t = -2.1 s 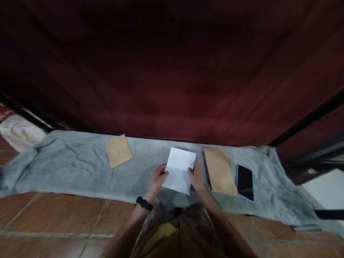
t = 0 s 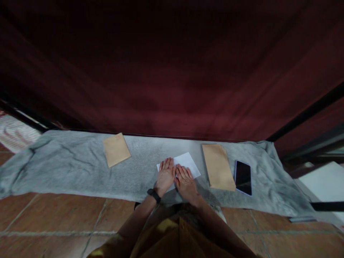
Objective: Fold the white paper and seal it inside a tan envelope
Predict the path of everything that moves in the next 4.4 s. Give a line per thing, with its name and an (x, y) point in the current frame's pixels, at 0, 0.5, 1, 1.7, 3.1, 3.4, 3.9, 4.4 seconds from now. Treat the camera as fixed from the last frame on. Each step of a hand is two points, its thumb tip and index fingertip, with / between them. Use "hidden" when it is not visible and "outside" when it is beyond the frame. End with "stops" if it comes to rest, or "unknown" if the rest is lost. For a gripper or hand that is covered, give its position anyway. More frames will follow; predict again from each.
white sheet of paper: (178, 168) (178, 172) (173, 177) (175, 168) stops
left hand: (173, 168)/(173, 160) (170, 164)/(171, 159) (164, 171)/(162, 172) (158, 172)/(159, 171) (179, 180)/(183, 169) (179, 182)/(182, 171) (178, 181)/(178, 169) (176, 174)/(175, 164)
right hand: (176, 178)/(175, 168) (184, 177)/(184, 167) (190, 181)/(181, 172) (187, 175)/(184, 173) (175, 169)/(176, 161) (179, 171)/(181, 161) (184, 171)/(185, 162) (184, 172)/(186, 162)

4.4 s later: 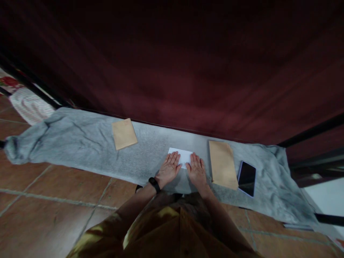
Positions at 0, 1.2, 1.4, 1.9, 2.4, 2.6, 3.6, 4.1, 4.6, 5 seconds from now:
left hand: (180, 166)/(180, 156) (174, 163)/(173, 152) (174, 163)/(173, 152) (173, 166)/(173, 157) (168, 167)/(176, 163) (172, 162)/(175, 161) (171, 161)/(173, 153) (181, 162)/(181, 153) (186, 164)/(187, 155) (190, 167)/(194, 159)
right hand: (188, 165)/(191, 155) (180, 164)/(182, 155) (181, 165)/(184, 156) (188, 166)/(191, 157) (187, 168)/(190, 159) (191, 166)/(188, 161) (185, 167)/(186, 158) (187, 167)/(188, 157) (193, 169)/(190, 159) (194, 169)/(193, 158)

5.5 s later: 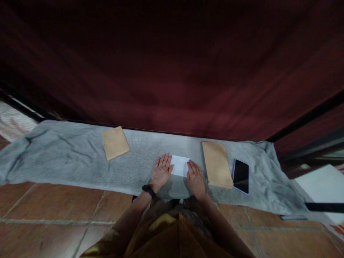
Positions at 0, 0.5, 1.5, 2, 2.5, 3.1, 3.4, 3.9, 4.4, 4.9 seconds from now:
left hand: (171, 166)/(171, 157) (169, 166)/(168, 157) (177, 170)/(179, 160) (176, 170)/(178, 161) (175, 168)/(178, 159) (175, 168)/(175, 157) (173, 167)/(172, 156) (169, 164)/(168, 156) (170, 159)/(174, 157) (171, 162)/(173, 161)
right hand: (191, 173)/(187, 163) (179, 168)/(180, 160) (185, 176)/(185, 166) (179, 169)/(180, 161) (179, 167)/(179, 158) (181, 170)/(182, 160) (182, 172)/(183, 162) (185, 177)/(186, 166) stops

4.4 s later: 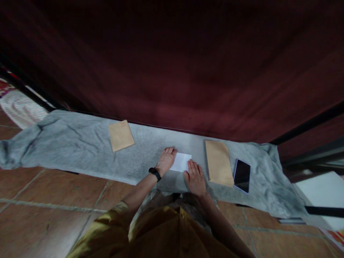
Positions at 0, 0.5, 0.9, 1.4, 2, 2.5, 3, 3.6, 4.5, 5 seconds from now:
left hand: (173, 155)/(176, 152) (174, 157)/(175, 156) (179, 155)/(181, 156) (176, 155)/(171, 148) (177, 167)/(178, 158) (178, 170)/(180, 160) (176, 171)/(173, 158) (173, 170)/(172, 159) (172, 172)/(172, 160) (159, 173)/(163, 166)
right hand: (186, 173)/(188, 163) (187, 173)/(188, 163) (177, 173)/(185, 159) unknown

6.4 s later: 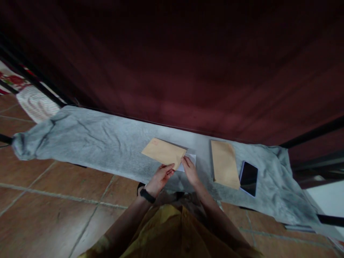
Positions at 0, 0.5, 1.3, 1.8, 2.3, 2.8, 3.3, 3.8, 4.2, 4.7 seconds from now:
white sheet of paper: (188, 161) (188, 161) (188, 161) (188, 161) (188, 161) (188, 161) (188, 161) (183, 162) (180, 163) (186, 153)
small tan envelope: (164, 153) (169, 154) (171, 158) (170, 158) (171, 159) (173, 160) (171, 159) (147, 157) (145, 159) (146, 160)
left hand: (175, 165)/(171, 165) (179, 168)/(177, 173) (178, 174)/(185, 150) (178, 173)/(183, 150) (177, 175)/(183, 153) (173, 171)/(180, 152) (174, 170)/(181, 150) (149, 166)/(153, 147) (147, 170)/(152, 150) (149, 171)/(153, 150)
right hand: (183, 159)/(178, 157) (183, 160)/(179, 158) (191, 163)/(190, 160) (188, 160)/(187, 159) (184, 158)/(183, 158) (189, 157)/(185, 157) (190, 155)/(187, 156) unknown

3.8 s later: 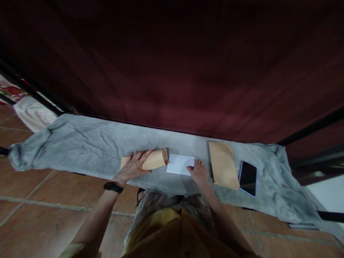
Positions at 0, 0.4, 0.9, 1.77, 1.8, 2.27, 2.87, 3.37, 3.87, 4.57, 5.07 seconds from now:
white sheet of paper: (182, 164) (178, 166) (184, 156) (180, 164) (180, 164) hidden hidden hidden hidden hidden hidden
small tan envelope: (145, 161) (144, 164) (145, 165) (157, 166) (158, 166) (164, 166) (171, 159) (177, 151) (176, 153) (176, 155) (175, 156)
left hand: (148, 170)/(152, 151) (147, 175)/(150, 154) (148, 175)/(152, 154) (160, 178)/(164, 156) (161, 178)/(165, 156) (167, 179)/(171, 157) (168, 168)/(170, 152) (181, 173)/(186, 162) (174, 172)/(180, 169) (182, 154)/(182, 144) (182, 156)/(184, 147)

